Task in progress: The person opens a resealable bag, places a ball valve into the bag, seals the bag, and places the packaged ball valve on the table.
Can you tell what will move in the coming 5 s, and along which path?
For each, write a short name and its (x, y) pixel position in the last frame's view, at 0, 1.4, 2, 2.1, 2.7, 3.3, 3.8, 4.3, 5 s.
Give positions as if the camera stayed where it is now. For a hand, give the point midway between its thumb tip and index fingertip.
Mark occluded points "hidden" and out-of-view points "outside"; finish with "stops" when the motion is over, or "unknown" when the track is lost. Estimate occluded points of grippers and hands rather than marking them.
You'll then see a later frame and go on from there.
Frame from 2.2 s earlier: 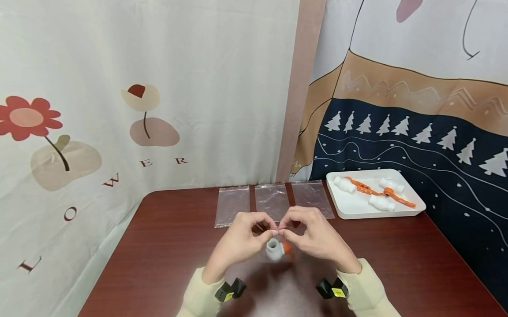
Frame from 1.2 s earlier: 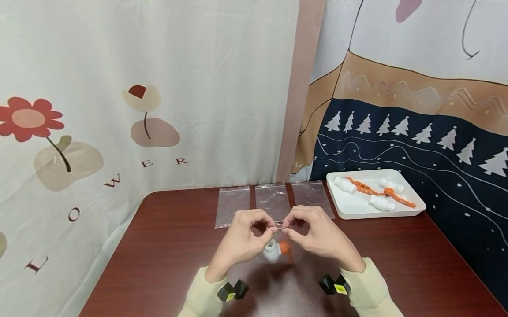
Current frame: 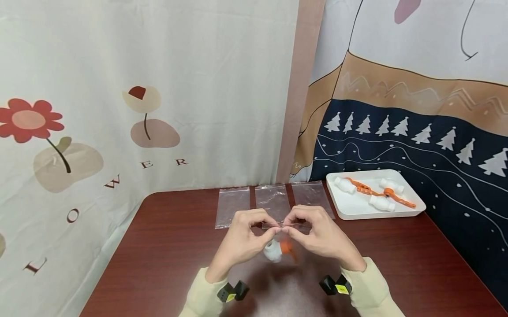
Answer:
left hand: (273, 231) (268, 227) (266, 226) (265, 225) (263, 224) (261, 224) (261, 223) (264, 224) (275, 230)
right hand: (276, 231) (282, 228) (284, 227) (284, 226) (288, 224) (291, 223) (294, 225) (288, 225) (279, 230)

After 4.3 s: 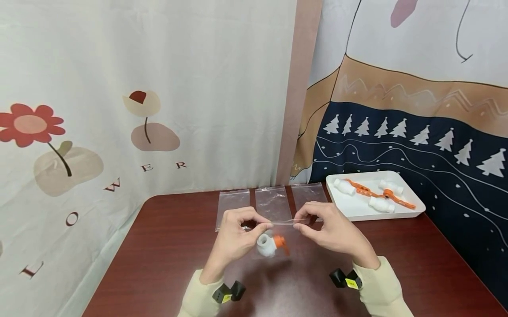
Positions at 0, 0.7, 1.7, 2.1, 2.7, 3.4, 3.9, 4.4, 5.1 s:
clear resealable bag containing a white and orange ball valve: (274, 242) (282, 249) (281, 249) (279, 245) (275, 241) (272, 239) (285, 235) (292, 236) (293, 232)
left hand: (265, 227) (276, 233) (273, 231) (269, 228) (260, 223) (255, 220) (258, 219) (263, 219) (275, 232)
right hand: (289, 228) (279, 233) (278, 232) (282, 230) (289, 226) (296, 224) (299, 218) (300, 210) (302, 205)

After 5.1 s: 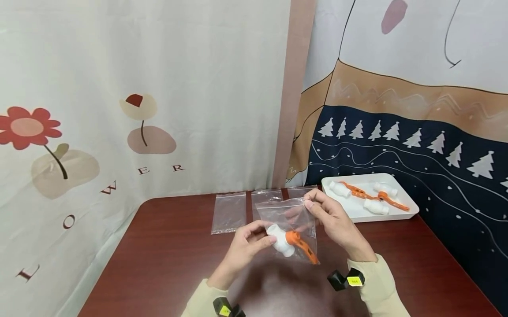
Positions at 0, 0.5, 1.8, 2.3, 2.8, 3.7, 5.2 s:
clear resealable bag containing a white and orange ball valve: (287, 233) (276, 233) (185, 241) (161, 257) (151, 268) (148, 270) (146, 269)
left hand: (269, 234) (256, 233) (166, 238) (145, 255) (132, 268) (128, 262) (211, 215)
right hand: (296, 206) (297, 205) (331, 215) stops

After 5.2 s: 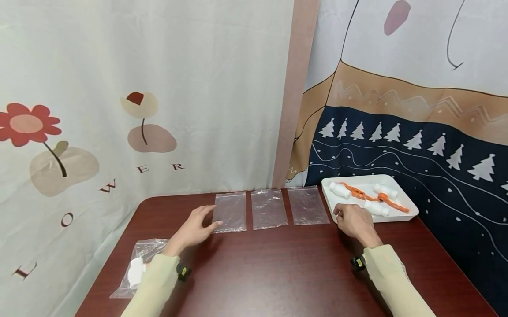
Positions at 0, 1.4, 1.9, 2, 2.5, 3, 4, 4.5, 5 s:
empty clear resealable bag: (230, 212) (229, 218) (228, 227) stops
left hand: (211, 214) (230, 227) (230, 236) (230, 237) (226, 227) (211, 210) (212, 214) (210, 214) (209, 209)

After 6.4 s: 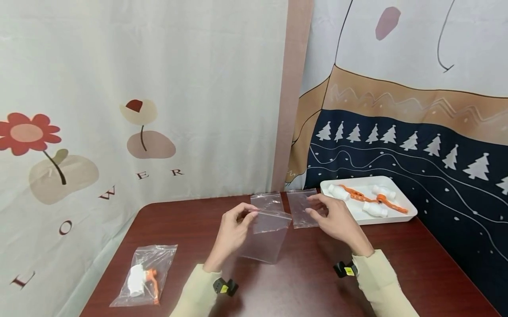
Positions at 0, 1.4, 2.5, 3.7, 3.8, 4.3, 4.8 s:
empty clear resealable bag: (264, 235) (271, 233) (277, 241) (277, 241) (274, 238) (271, 238) (270, 243)
left hand: (252, 213) (267, 215) (272, 236) (270, 233) (268, 232) (257, 239) (239, 241)
right hand: (301, 207) (281, 226) (267, 239) (268, 232) (268, 232) (276, 230) (285, 230)

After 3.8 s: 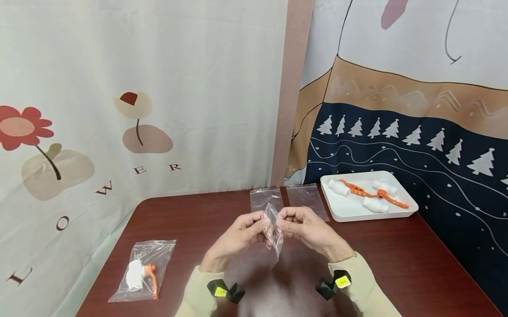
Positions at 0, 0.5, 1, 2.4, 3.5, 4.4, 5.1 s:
empty clear resealable bag: (273, 234) (270, 234) (269, 239) (258, 231) stops
left hand: (267, 228) (255, 235) (238, 237) (247, 213) (247, 213) (249, 215) (251, 216)
right hand: (267, 228) (275, 227) (284, 227) (285, 212) (324, 187) (330, 186) (330, 187)

